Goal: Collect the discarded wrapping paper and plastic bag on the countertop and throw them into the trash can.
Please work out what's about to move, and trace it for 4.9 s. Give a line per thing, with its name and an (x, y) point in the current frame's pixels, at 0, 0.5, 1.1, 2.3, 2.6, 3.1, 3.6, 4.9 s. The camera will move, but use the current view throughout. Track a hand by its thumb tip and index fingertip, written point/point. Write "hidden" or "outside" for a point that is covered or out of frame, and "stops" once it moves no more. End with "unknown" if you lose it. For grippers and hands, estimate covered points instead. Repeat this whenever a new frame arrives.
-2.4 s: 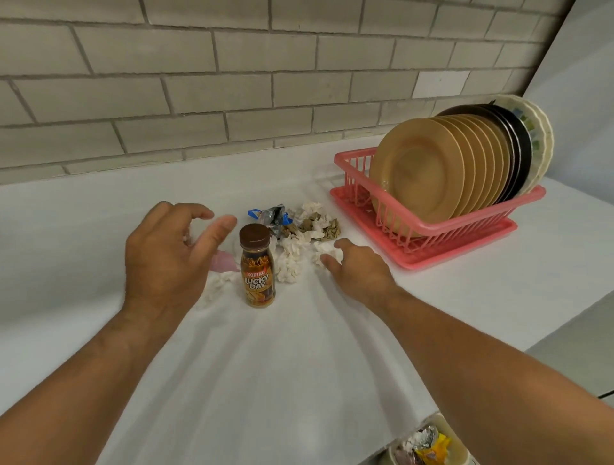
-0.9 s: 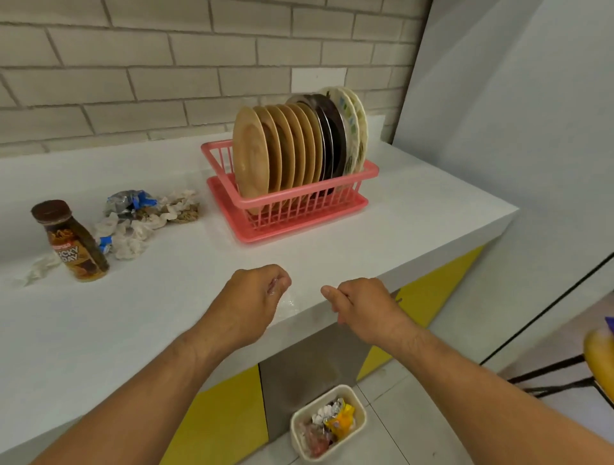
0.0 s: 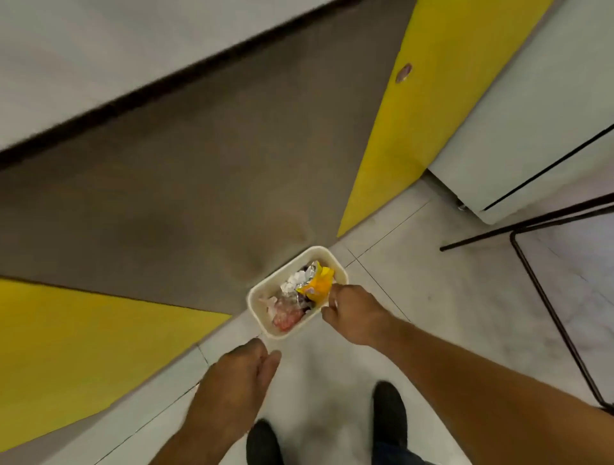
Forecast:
pink plastic bag: (232, 289) (280, 306) hidden (271, 310) stops
small crumpled white tissue: hidden (302, 278) hidden (289, 291) stops
left hand: (277, 348)/(259, 369) (287, 301)/(285, 300) (313, 290)/(303, 270) unknown
right hand: (323, 303)/(330, 301) (306, 289)/(303, 269) (331, 279)/(323, 267) unknown

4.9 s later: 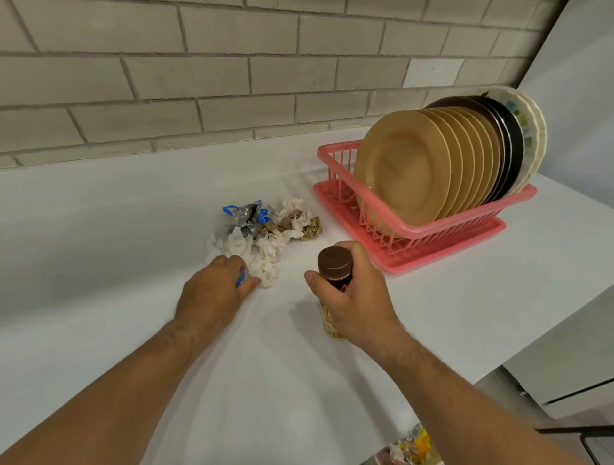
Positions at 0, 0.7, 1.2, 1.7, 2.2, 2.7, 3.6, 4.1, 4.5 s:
brown-capped coffee bottle: (335, 290) (343, 295) (382, 309) (488, 331) outside outside (423, 452) (422, 451) (419, 459)
white tissue wad with blue scrap: (253, 268) (255, 262) (279, 255) (374, 300) (501, 360) outside outside (404, 464) (423, 463)
left hand: (254, 273)/(243, 273) (269, 271)/(254, 266) (278, 253)/(285, 247) (359, 266)/(372, 257) (522, 333)/(506, 357) outside outside (404, 462)/(406, 457) (399, 460)/(393, 459)
right hand: (306, 273)/(325, 259) (322, 280)/(336, 274) (357, 286)/(373, 281) (459, 309)/(474, 299) (612, 347)/(589, 316) outside/(564, 431) (423, 451)/(421, 439) (427, 451)/(419, 436) (428, 453)/(425, 450)

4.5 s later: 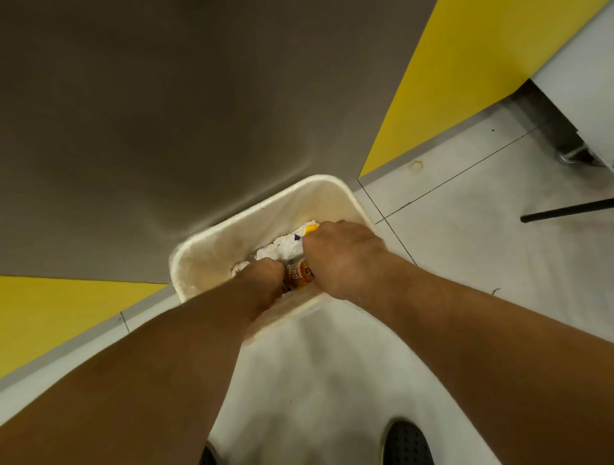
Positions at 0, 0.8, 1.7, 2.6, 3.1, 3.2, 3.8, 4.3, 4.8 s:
white tissue wad with blue scrap: (266, 283) (213, 284) stops

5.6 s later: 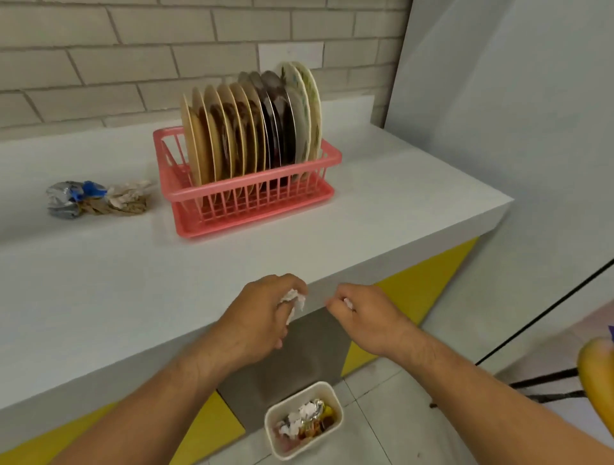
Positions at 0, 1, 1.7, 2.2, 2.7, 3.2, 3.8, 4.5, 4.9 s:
long twisted white tissue: (293, 301) (273, 445) (293, 425) stops
crumpled white tissue: (348, 304) (304, 412) (310, 411) stops
white tissue scrap: (129, 191) (129, 191) (129, 191) (129, 191) (129, 191) (129, 191) (129, 191) (132, 183) (133, 166)
small white paper scrap: (123, 197) (123, 197) (123, 197) (123, 197) (123, 197) (123, 197) (123, 197) (107, 182) hidden
left hand: (292, 297)/(310, 294) (273, 449)/(277, 437) (305, 422)/(303, 411) (335, 385)/(334, 375) (317, 316)/(319, 309) (179, 265)/(184, 264) (49, 224)/(57, 228) (115, 187)/(126, 172) (120, 164)/(126, 166)
right hand: (329, 299)/(341, 318) (307, 422)/(303, 401) (321, 416)/(322, 404) (345, 368)/(348, 356) (364, 311)/(365, 301) (215, 263)/(221, 255) (102, 200)/(113, 197) (111, 184)/(115, 187) (137, 199)/(130, 204)

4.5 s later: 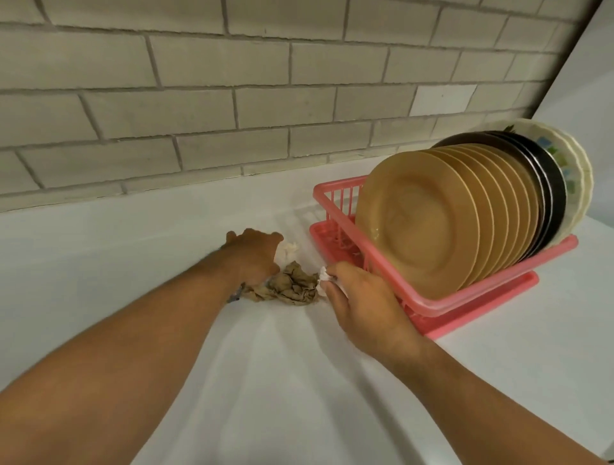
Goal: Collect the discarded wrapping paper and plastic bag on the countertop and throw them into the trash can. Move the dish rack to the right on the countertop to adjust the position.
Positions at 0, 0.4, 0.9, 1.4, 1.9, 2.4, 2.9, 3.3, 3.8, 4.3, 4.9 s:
crumpled brown paper: (288, 286) (288, 286) (300, 300) (358, 372) outside outside hidden hidden hidden hidden hidden
white tissue scrap: (285, 253) (292, 233) (268, 276) (306, 328) outside outside outside outside outside stops
small white paper scrap: (325, 281) hidden hidden hidden hidden hidden hidden outside outside stops
left hand: (275, 262)/(280, 240) (285, 234)/(283, 233) (267, 250)/(257, 265) (321, 323)/(326, 324) outside outside outside outside outside outside outside
right hand: (323, 281)/(324, 283) (344, 297)/(330, 301) (299, 307)/(303, 305) (374, 368)/(355, 352) outside outside outside outside outside outside outside

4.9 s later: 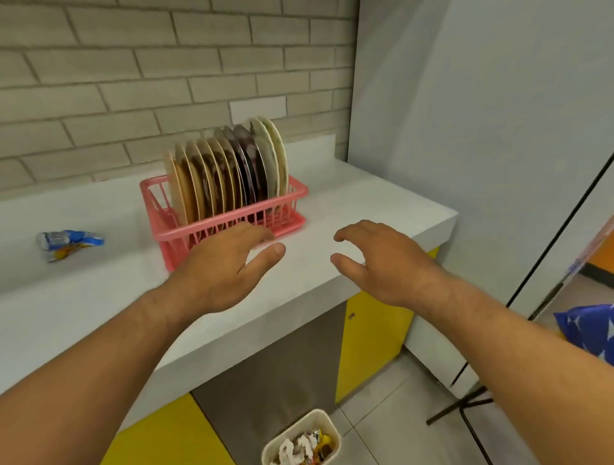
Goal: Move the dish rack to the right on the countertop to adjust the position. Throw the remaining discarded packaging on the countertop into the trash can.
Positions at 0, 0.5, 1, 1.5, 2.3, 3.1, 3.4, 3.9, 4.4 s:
silver and blue foil wrapper: (67, 244) (67, 244) (67, 244) (86, 243) (105, 247) (292, 365) (294, 438) outside (295, 463)
left hand: (281, 243)/(280, 238) (175, 242)/(195, 238) (74, 217)/(86, 221) (88, 251)/(93, 237) (107, 253)/(91, 253) (293, 364)/(305, 372) (297, 436)/(293, 454) outside/(292, 464) outside/(295, 450)
right hand: (331, 253)/(331, 233) (223, 226)/(226, 213) (117, 226)/(124, 223) (115, 228)/(125, 221) (147, 246)/(152, 254) (331, 373)/(333, 380) (340, 428)/(340, 434) outside outside

